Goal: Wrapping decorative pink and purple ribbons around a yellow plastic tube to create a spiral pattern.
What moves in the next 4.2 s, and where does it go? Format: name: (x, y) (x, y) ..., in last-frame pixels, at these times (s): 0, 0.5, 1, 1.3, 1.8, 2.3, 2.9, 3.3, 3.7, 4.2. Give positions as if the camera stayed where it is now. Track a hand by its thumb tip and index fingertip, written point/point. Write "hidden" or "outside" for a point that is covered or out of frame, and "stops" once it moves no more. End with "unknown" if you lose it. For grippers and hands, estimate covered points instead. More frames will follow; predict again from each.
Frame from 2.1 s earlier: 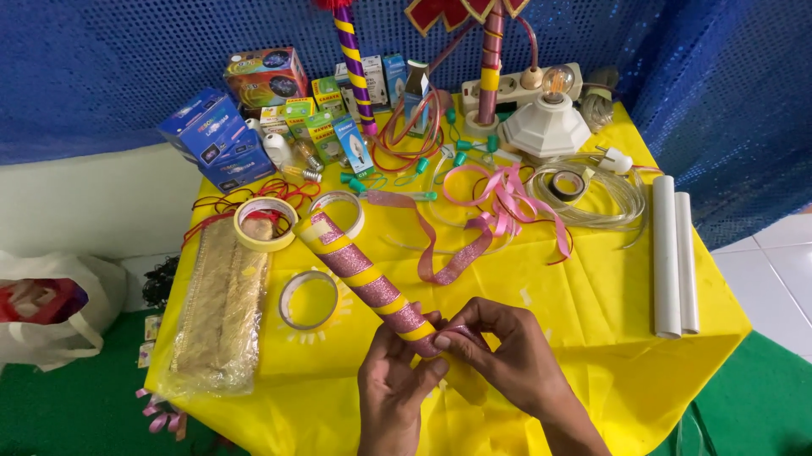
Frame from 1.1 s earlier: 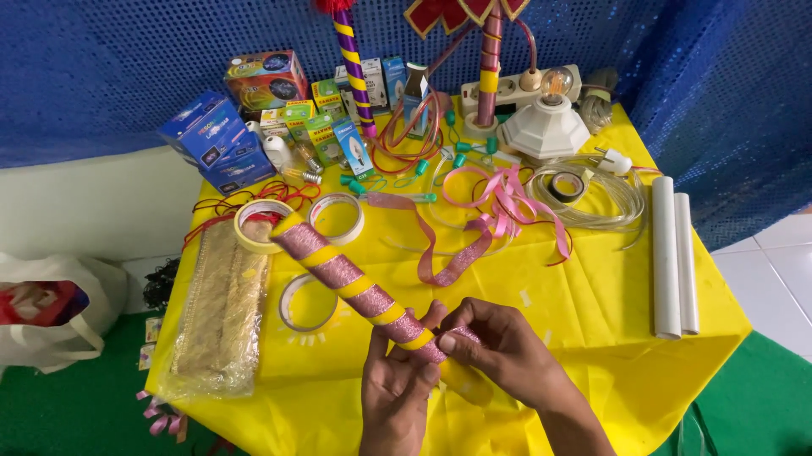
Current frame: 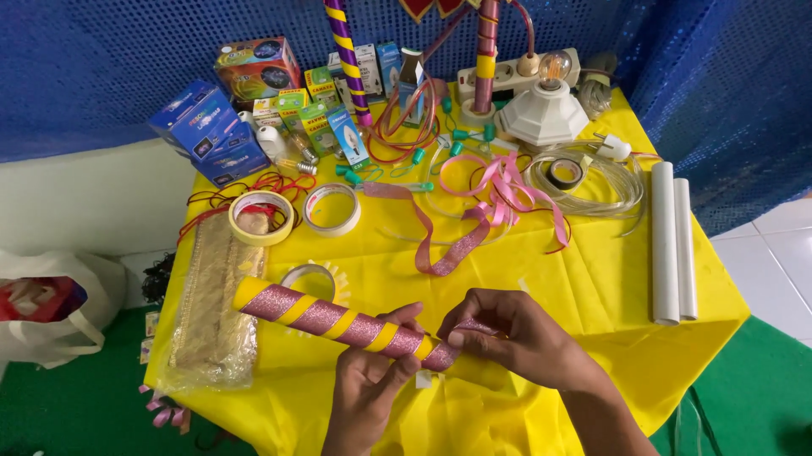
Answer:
yellow tube wrapped in pink glitter ribbon: (365, 332) (372, 313) (369, 327) (367, 309) (352, 325) (354, 320) (349, 330) (357, 313) (345, 311) (336, 333)
left hand: (415, 354)/(417, 310) (425, 345)/(407, 306) (416, 355)/(410, 303) (421, 351)/(400, 298) (415, 346)/(404, 315) (414, 346)/(402, 302) (426, 357)/(424, 328) (432, 346)/(414, 315) (429, 346)/(422, 320) (438, 351)/(421, 326)

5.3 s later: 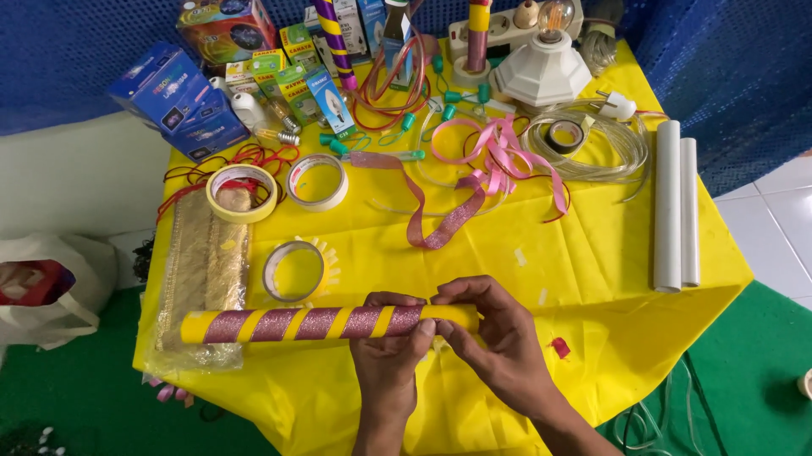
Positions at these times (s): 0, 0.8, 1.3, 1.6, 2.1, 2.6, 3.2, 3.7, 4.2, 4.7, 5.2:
yellow tube wrapped in pink glitter ribbon: (330, 323) (245, 410) (207, 421) (204, 426) (209, 419) (211, 417) (209, 354) (211, 331) (206, 363) (216, 363) (225, 369)
tape roll with cut tape tabs: (294, 271) (294, 271) (287, 272) (270, 283) (308, 283) (303, 283) (291, 279) stops
small piece of tape: hidden hidden hidden hidden hidden hidden hidden hidden (341, 348) (355, 359) (363, 350)
left hand: (429, 322)/(409, 308) (341, 379)/(329, 375) (304, 384)/(295, 379) (305, 388)/(293, 381) (306, 385)/(296, 378) (309, 385)/(298, 375) (317, 352)/(298, 346) (306, 334)/(298, 322) (336, 352)/(320, 339) (354, 352)/(336, 341) (355, 349)/(335, 336)
right hand: (442, 325)/(443, 295) (345, 324)/(341, 312) (298, 305)/(307, 294) (286, 254)/(289, 264) (332, 237)/(327, 247) (322, 251)/(326, 253) (327, 246)/(327, 252) (328, 241)/(331, 246) (347, 334)/(347, 332) (363, 348)/(357, 340) (373, 343)/(365, 331)

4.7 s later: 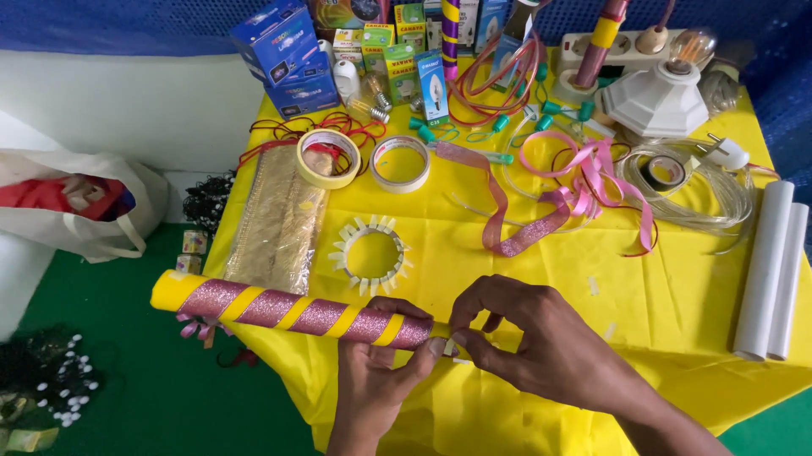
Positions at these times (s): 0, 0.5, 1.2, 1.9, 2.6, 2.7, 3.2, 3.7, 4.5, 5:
yellow tube wrapped in pink glitter ribbon: (312, 315) (314, 323) (332, 324) (328, 339) (346, 346) (352, 341) (367, 335) (373, 320) (376, 329) (373, 342)
small piece of tape: (449, 346) (450, 338) hidden hidden hidden hidden (500, 320) hidden hidden hidden
left hand: (440, 338)/(424, 323) (439, 335)/(420, 317) (454, 335)/(423, 311) (462, 341)/(430, 316) (475, 338)/(439, 312) (479, 331)/(444, 307) (494, 333)/(459, 306) (504, 323)/(469, 295) (510, 326)/(485, 298) (507, 330)/(480, 303)
right hand: (459, 336)/(454, 328) (461, 334)/(455, 320) (459, 329)/(474, 322) (468, 334)/(467, 327) (482, 316)/(496, 302) (486, 308)/(502, 294) (523, 300)/(506, 289) (510, 303)/(504, 300) (515, 309)/(508, 303) (506, 294)/(511, 308)

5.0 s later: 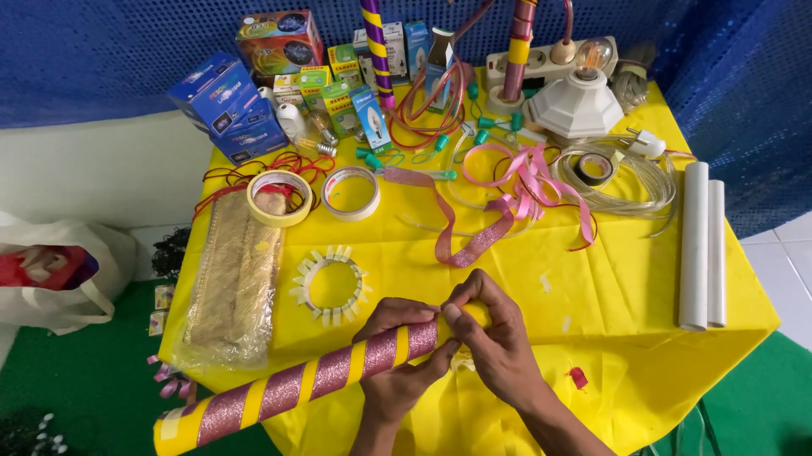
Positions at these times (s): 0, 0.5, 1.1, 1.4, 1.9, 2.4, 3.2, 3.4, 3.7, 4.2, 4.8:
yellow tube wrapped in pink glitter ribbon: (327, 372) (331, 383) (371, 390) (382, 396) (390, 399) (356, 388) (342, 350) (342, 350) (344, 368) (351, 372) (356, 345)
small piece of tape: hidden (447, 328) hidden hidden hidden (457, 334) (450, 310) (447, 311) (448, 313) (450, 318) (453, 324)
left hand: (456, 340)/(426, 318) (449, 337)/(417, 320) (462, 349)/(428, 332) (459, 359)/(435, 342) (457, 366)/(438, 350) (457, 349)/(423, 329) (439, 329)/(420, 307) (438, 330)/(418, 307) (445, 337)/(425, 312) (445, 340)/(427, 316) (434, 338)/(422, 310)
right hand: (451, 306)/(458, 319) (467, 327)/(447, 310) (457, 331)/(451, 328) (462, 327)/(449, 325) (466, 345)/(449, 332) (470, 320)/(481, 349) (453, 322)/(448, 324) (449, 322)/(444, 325) (456, 312)/(455, 320) (459, 301)/(481, 335) (487, 325)/(486, 319)

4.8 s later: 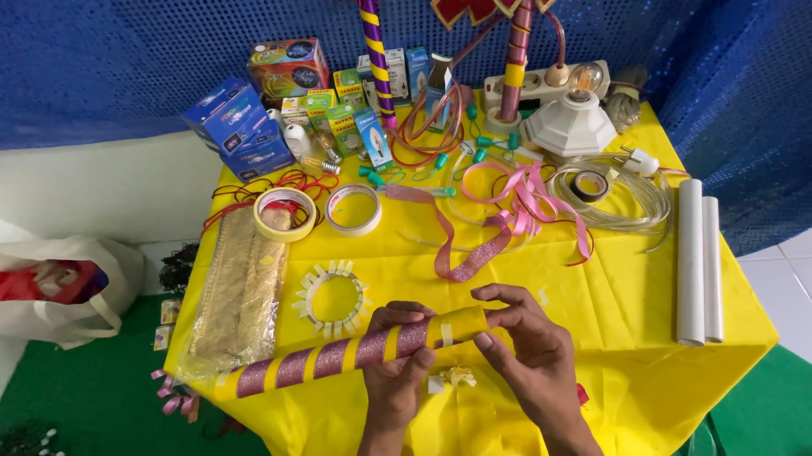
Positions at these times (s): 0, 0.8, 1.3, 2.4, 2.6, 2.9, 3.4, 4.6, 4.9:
yellow tube wrapped in pink glitter ribbon: (353, 355) (364, 356) (391, 295) (438, 272) (440, 273) (441, 273) (437, 272) (444, 268) (444, 275)
small piece of tape: (447, 334) (441, 361) (480, 351) (459, 366) (459, 367) (457, 367) (455, 366) (459, 364) (457, 371)
left hand: (428, 348)/(417, 321) (423, 372)/(417, 336) (474, 346)/(469, 348) (447, 322)/(458, 302) (446, 324)/(461, 302) (443, 312)/(450, 295) (444, 314)/(450, 303) (440, 294)/(449, 281) (436, 296)/(449, 279)
right hand: (480, 336)/(479, 330) (473, 381)/(482, 363) (482, 368)/(487, 346) (460, 373)/(460, 356) (460, 372)/(455, 354) (459, 369)/(457, 349) (464, 367)/(456, 341) stops

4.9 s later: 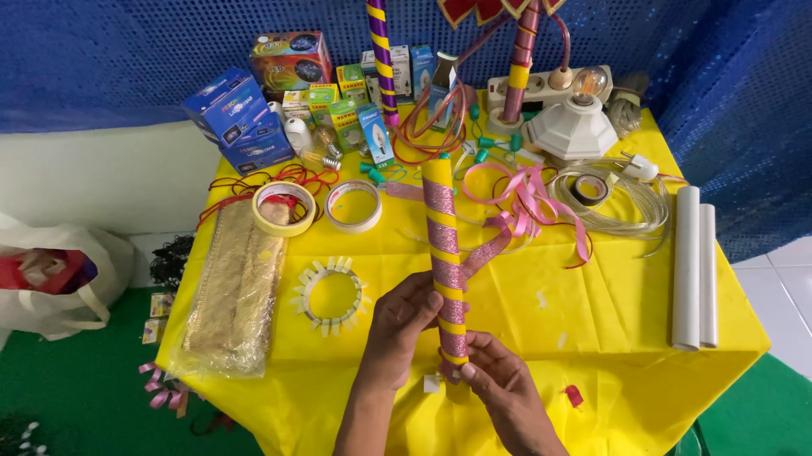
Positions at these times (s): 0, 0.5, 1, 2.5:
yellow tube wrapped in pink glitter ribbon: (447, 274) (445, 289) (435, 305) (420, 326)
small piece of tape: (457, 371) (454, 383) (451, 396) (434, 414)
left hand: (439, 295)/(451, 278) (443, 299)/(454, 288) (429, 287)/(447, 282) (403, 280)/(434, 296)
right hand: (463, 367)/(455, 342) (458, 367)/(452, 342) (450, 366)/(445, 339) (424, 363)/(424, 359)

